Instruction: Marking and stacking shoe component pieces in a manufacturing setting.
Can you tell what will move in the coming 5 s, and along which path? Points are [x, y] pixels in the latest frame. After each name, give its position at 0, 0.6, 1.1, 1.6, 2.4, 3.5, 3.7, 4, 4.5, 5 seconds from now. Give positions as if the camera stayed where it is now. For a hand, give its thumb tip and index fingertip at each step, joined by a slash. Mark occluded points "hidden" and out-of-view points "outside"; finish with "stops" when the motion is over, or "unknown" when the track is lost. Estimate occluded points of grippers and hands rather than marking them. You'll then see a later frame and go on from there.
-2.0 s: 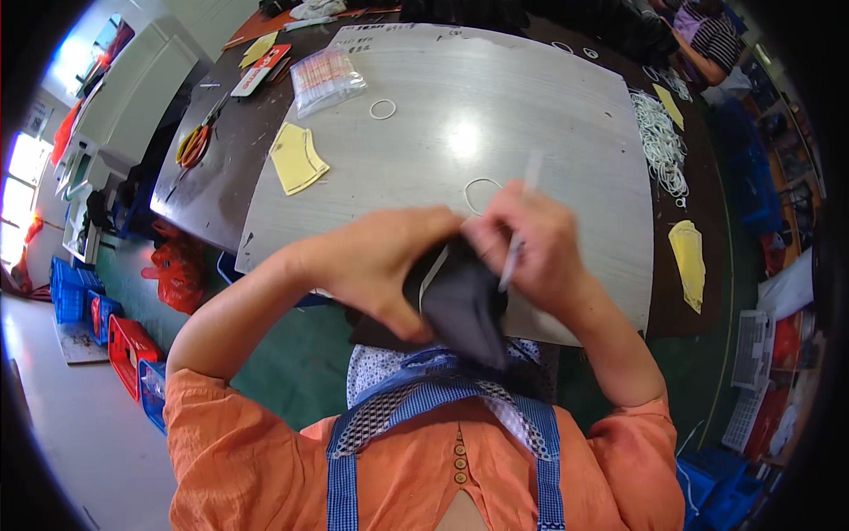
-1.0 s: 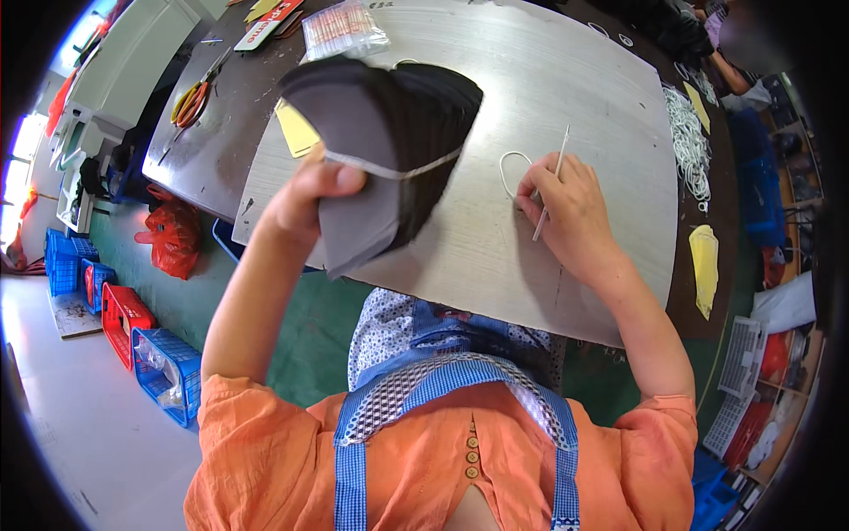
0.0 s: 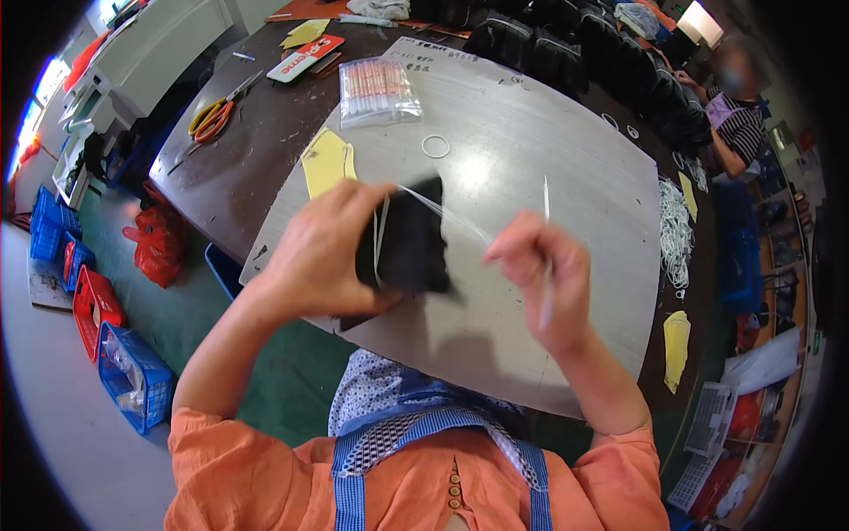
thin white marking pen: [547, 252] [438, 266] [471, 184] [598, 266] [634, 361] [616, 287] [638, 296] [622, 308] hidden hidden
bundle of black shoe pieces: [402, 246] [339, 193] [361, 202] [446, 206] [563, 261] [574, 260] [574, 243] [597, 254] [698, 288] [716, 321]
white rubber band: [444, 215] [343, 241] [371, 211] [456, 251] hidden hidden hidden hidden hidden hidden
white rubber band: [435, 146] [435, 146] hidden hidden [612, 301] [560, 284] [572, 264] [597, 271] hidden hidden
large stack of black shoe pieces: [557, 61] [557, 61] [557, 61] [557, 61] [557, 61] [557, 61] [557, 61] [557, 61] [548, 48] [536, 49]
left hand: [383, 291]/[391, 187] [344, 216]/[333, 165] [307, 214]/[363, 180] [402, 192]/[448, 197] [536, 288]/[580, 208] [563, 313]/[575, 267] [565, 293]/[569, 258] [608, 290]/[587, 249] [562, 67]/[534, 26] [532, 52]/[519, 19]
right hand: [479, 263]/[478, 271] [387, 282]/[380, 264] [428, 171]/[436, 166] [559, 250]/[551, 253] [604, 366]/[609, 333] [587, 290]/[598, 273] [617, 279]/[620, 254] [608, 306]/[616, 247] [708, 314]/[688, 294] [729, 330]/[720, 340]

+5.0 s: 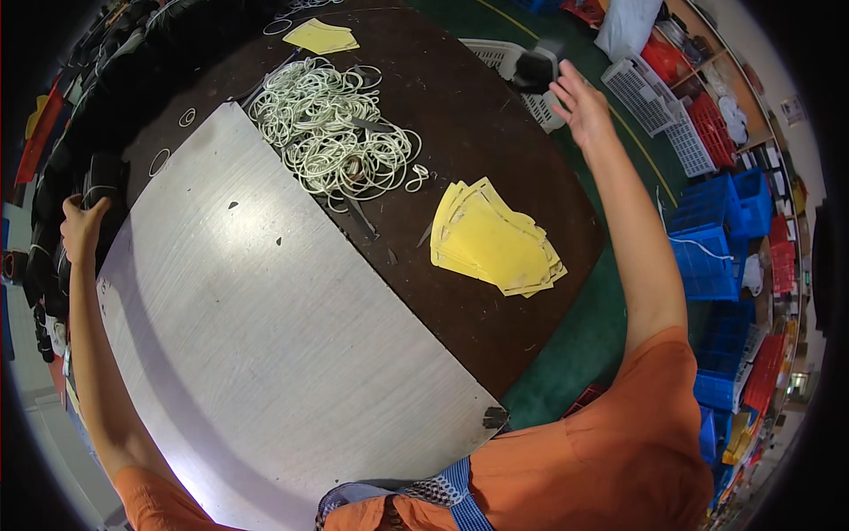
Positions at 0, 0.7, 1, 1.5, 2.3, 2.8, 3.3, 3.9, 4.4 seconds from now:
thin white marking pen: hidden hidden [261, 343] [302, 440] [480, 528] [381, 519] [314, 420] [279, 508] [235, 421]
large stack of black shoe pieces: [103, 186] [259, 391] [253, 390] [229, 455] outside outside outside [217, 487] [209, 449]
white rubber band: hidden [253, 392] [267, 378] [225, 449] outside outside [290, 412] hidden hidden
left hand: [101, 201]/[74, 196] [266, 427]/[186, 364] [288, 459]/[272, 438] [243, 503]/[243, 416] outside/[393, 507] outside/[400, 510] outside/[401, 523] [202, 490]/[199, 446] [187, 463]/[192, 428]
right hand: [562, 63]/[567, 75] [290, 359]/[255, 292] [298, 399]/[212, 335] [259, 452]/[242, 427] outside [363, 530]/[407, 521] [278, 400]/[311, 410] [289, 518]/[226, 505] [239, 460]/[208, 404]

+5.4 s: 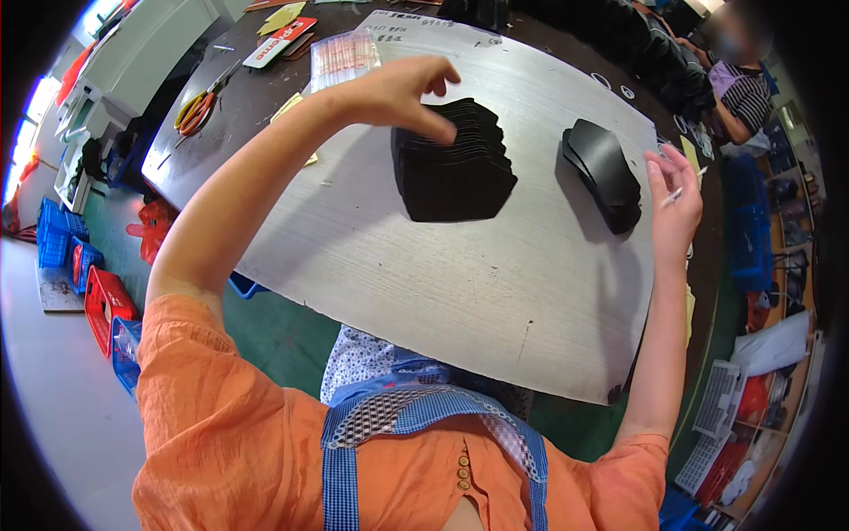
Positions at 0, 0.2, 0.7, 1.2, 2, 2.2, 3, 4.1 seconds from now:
thin white marking pen: [685, 186] [594, 206] [493, 188] [557, 306] [574, 327] [591, 320] [555, 281] [559, 313]
yellow slotted marking template: [291, 112] [291, 112] [308, 175] [462, 278] [484, 293] [479, 291] [470, 288] [469, 287]
single black shoe piece: hidden hidden hidden hidden [448, 259] [443, 260] [480, 261] hidden
left hand: [437, 135]/[456, 83] [413, 74]/[410, 68] [317, 263]/[317, 186] [424, 284]/[431, 240] [491, 349]/[507, 309] [489, 347]/[503, 313] [477, 345]/[498, 314] [473, 338]/[491, 311]
right hand: [641, 166]/[654, 150] [559, 193]/[561, 180] [463, 209]/[459, 187] [520, 305]/[519, 298] [539, 319]/[545, 303] [580, 301]/[568, 269] [584, 261]/[541, 237] [528, 304]/[524, 315]

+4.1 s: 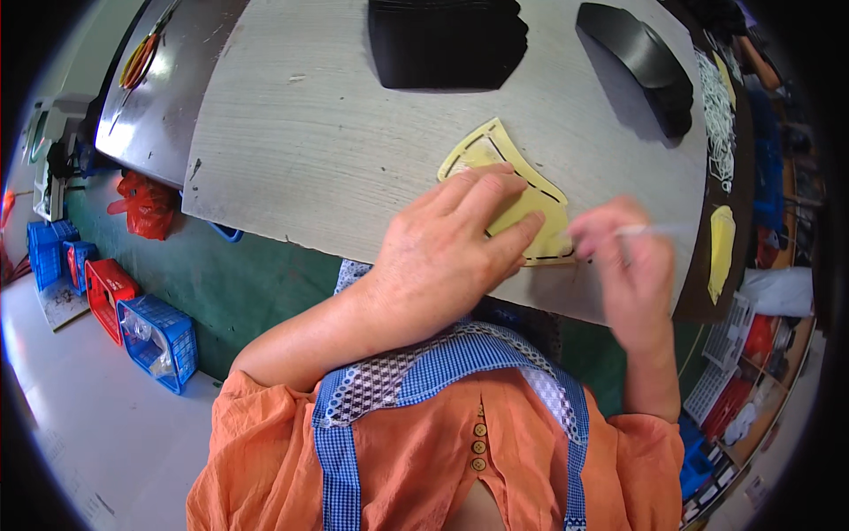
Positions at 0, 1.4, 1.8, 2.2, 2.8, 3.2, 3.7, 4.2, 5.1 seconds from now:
thin white marking pen: [626, 231] [605, 263] [533, 166] [616, 182] [610, 258] [686, 315] [605, 269] [574, 114] [629, 279]
yellow slotted marking template: [511, 192] [525, 207] [493, 170] [520, 206] [561, 230] [639, 228] [529, 215] [524, 212] [572, 233]
single black shoe piece: hidden hidden hidden hidden hidden [539, 212] hidden hidden [570, 276]
left hand: [513, 260]/[538, 225] [532, 281]/[558, 238] [520, 290]/[541, 256] [520, 271]/[544, 247] [529, 230]/[569, 154] [482, 295]/[519, 217] [532, 288]/[560, 247] [523, 293]/[551, 266] [526, 222]/[559, 132]
right hand: [589, 217]/[580, 231] [579, 241]/[591, 220] [504, 159]/[504, 161] [575, 182]/[569, 192] [596, 243]/[610, 233] [668, 281]/[666, 275] [582, 251]/[601, 223] [537, 125]/[536, 139] [610, 255]/[621, 252]

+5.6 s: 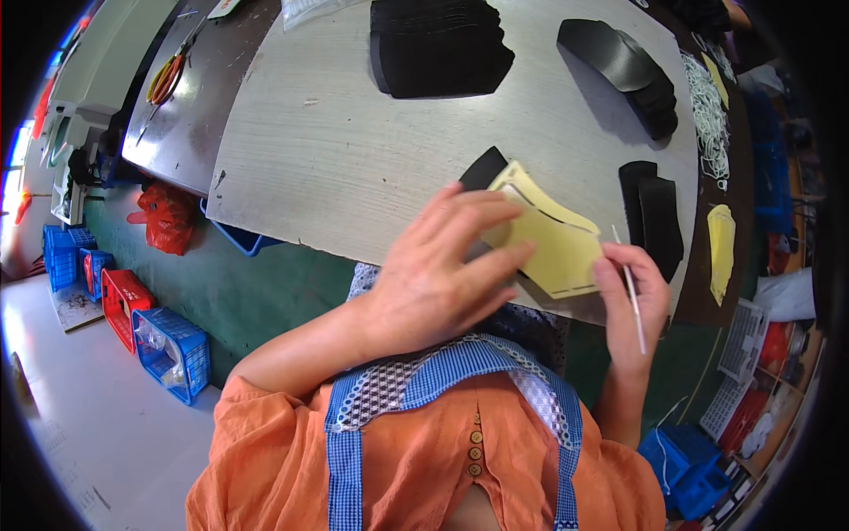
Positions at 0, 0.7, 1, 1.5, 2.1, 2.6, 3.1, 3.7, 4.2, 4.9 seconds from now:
thin white marking pen: [630, 291] [546, 174] [554, 134] [633, 265] [692, 315] [600, 282] [621, 178] [562, 128] [590, 188] [590, 269]
yellow slotted marking template: [548, 231] [495, 195] [508, 209] [523, 213] [650, 235] [520, 220] [523, 216] [520, 213] [516, 207] [544, 237]
single black shoe piece: [486, 175] hidden hidden hidden hidden [664, 230] stops
single black shoe piece: hidden hidden hidden hidden [519, 192] [518, 171] [526, 172] hidden hidden [532, 275]
left hand: [500, 295]/[529, 241] [518, 292]/[542, 258] [521, 284]/[540, 261] [523, 265]/[547, 232] [472, 280]/[499, 205] [527, 293]/[557, 249] [523, 290]/[553, 257] [520, 284]/[544, 260] [517, 274]/[535, 254] [522, 242]/[558, 175]
right hand: [601, 264]/[604, 252] [498, 185]/[497, 184] [519, 147]/[518, 162] [590, 256]/[579, 263] [680, 286]/[675, 283] [572, 259]/[584, 241] [585, 167]/[571, 163] [524, 148]/[521, 157] [557, 179]/[544, 184] [582, 245]/[590, 237]

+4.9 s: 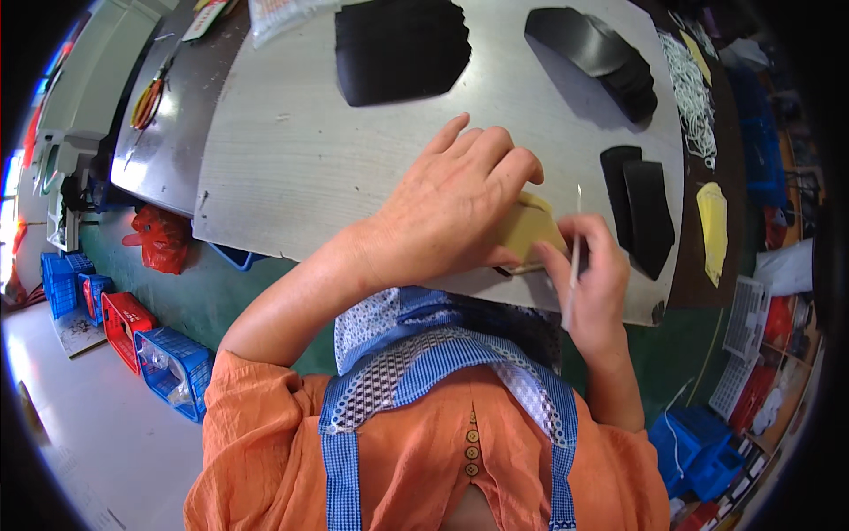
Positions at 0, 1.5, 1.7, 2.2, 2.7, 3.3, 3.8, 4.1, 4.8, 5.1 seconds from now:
thin white marking pen: [574, 259] [514, 112] [582, 171] [580, 239] [670, 290] [596, 248] [537, 110] [613, 209] [702, 271] [627, 280]
yellow slotted marking template: [524, 230] [485, 203] [491, 207] [526, 229] [605, 211] [498, 208] [499, 207] [497, 205] [662, 210] [539, 219]
single black shoe piece: [511, 269] [642, 207] [642, 207] [642, 207] hidden hidden hidden hidden hidden hidden
single black shoe piece: hidden hidden hidden [591, 244] [616, 230] [646, 211] [646, 211] [646, 211] hidden hidden
single black shoe piece: hidden hidden hidden hidden [492, 208] hidden hidden hidden [644, 217] [644, 217]
single black shoe piece: hidden hidden hidden hidden hidden hidden hidden hidden [416, 76] [478, 193]
left hand: [502, 236]/[532, 166] [504, 282]/[525, 254] [501, 271]/[523, 242] [507, 245]/[535, 180] [458, 293]/[478, 214] [512, 274]/[533, 235] [500, 277]/[524, 251] [503, 268]/[526, 237] [425, 184]/[421, 93] [485, 295]/[514, 230]
right hand: [564, 235]/[572, 226] [470, 135]/[476, 147] [540, 181]/[537, 194] [554, 232]/[560, 224] [647, 259]/[643, 255] [564, 220]/[578, 197] [495, 125]/[495, 137] [571, 202]/[563, 215] [692, 253]/[690, 253] [598, 248]/[600, 241]

